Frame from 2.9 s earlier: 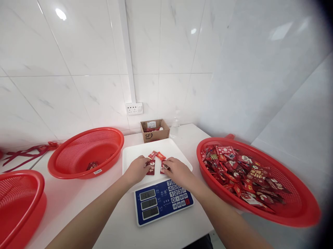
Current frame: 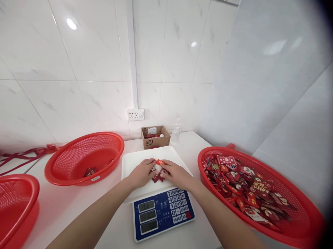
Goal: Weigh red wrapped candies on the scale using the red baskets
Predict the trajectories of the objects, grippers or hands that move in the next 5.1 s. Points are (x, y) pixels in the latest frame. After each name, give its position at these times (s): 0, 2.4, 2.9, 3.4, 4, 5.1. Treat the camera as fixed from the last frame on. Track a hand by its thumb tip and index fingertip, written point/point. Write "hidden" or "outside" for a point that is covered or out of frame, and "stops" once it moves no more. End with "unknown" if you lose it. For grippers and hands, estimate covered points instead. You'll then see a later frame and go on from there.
long orange wrapped candy: hidden hidden (225, 193) (195, 178) (161, 162) (160, 164)
left hand: (157, 171)/(158, 164) (122, 204)/(123, 209) stops
right hand: (160, 174)/(158, 164) (228, 197)/(226, 199) (226, 189)/(229, 197) unknown

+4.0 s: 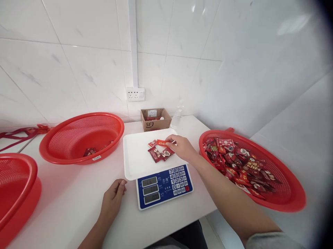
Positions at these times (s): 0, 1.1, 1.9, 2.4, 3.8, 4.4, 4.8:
long orange wrapped candy: (164, 143) (162, 145) (162, 147) stops
right hand: (168, 143)/(165, 144) (165, 147)/(162, 146) (185, 143)/(182, 142) (225, 160)/(221, 157) (170, 160)/(164, 151) (168, 149)/(163, 146) (167, 147)/(163, 149)

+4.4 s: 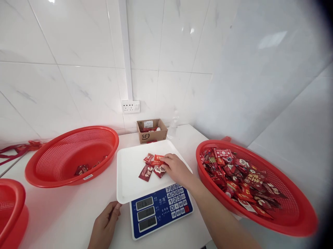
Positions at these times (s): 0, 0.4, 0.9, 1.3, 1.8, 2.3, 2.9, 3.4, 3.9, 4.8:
left hand: (121, 205)/(121, 207) (121, 204)/(122, 207) (121, 205)/(122, 208) (121, 205)/(122, 209) (121, 205)/(122, 208) (121, 205)/(122, 208) (105, 207)/(108, 208) (149, 174)/(150, 159) (149, 168)/(152, 161) (153, 167)/(154, 158)
right hand: (163, 164)/(158, 160) (163, 161)/(159, 163) (163, 157)/(158, 159) (162, 158)/(158, 157) (160, 160)/(157, 160) (156, 161)/(155, 162) (158, 161)/(153, 163) (160, 161)/(155, 163) (159, 161)/(154, 163) (158, 163)/(152, 157)

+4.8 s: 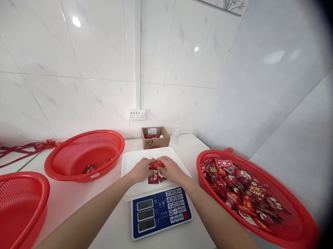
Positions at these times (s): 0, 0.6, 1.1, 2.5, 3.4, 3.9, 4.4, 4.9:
red plastic basket: (16, 209) (16, 209) (16, 209) (16, 209) (16, 209) (22, 208) (31, 206) (40, 205)
right hand: (160, 167)/(155, 161) (167, 175)/(164, 164) (168, 174)/(164, 168) (166, 174)/(159, 167) (196, 183)/(192, 174) (212, 195)/(209, 186) (212, 196)/(208, 186) (212, 198)/(209, 187)

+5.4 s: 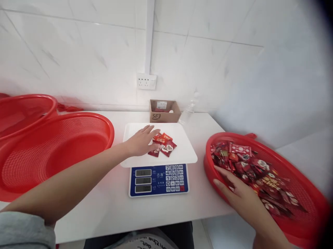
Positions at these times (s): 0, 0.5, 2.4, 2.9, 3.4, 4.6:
red and yellow candy packet: hidden hidden hidden hidden (234, 161) (160, 141)
left hand: (162, 146)/(159, 130) (176, 150)/(171, 143) (108, 158)/(111, 166) (115, 158)/(116, 165) stops

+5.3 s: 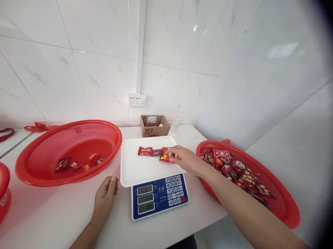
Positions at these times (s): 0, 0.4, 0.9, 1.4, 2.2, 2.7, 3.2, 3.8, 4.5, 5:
red and yellow candy packet: (168, 155) (166, 152) (163, 148) stops
dark maroon wrapped candy: (158, 152) (158, 152) (171, 148) (154, 147) (153, 156) (203, 152) hidden hidden hidden hidden
small orange-red wrapped candy: hidden hidden hidden hidden hidden hidden (221, 164) (164, 165) (157, 165) (157, 165)
right hand: (172, 157)/(166, 152) (159, 156)/(155, 149) (171, 152)/(169, 149) (157, 150)/(153, 143) (154, 157)/(150, 156) (203, 153)/(198, 147) (219, 164)/(213, 154) (167, 160)/(162, 153) (201, 158)/(197, 155) (214, 173)/(212, 177)

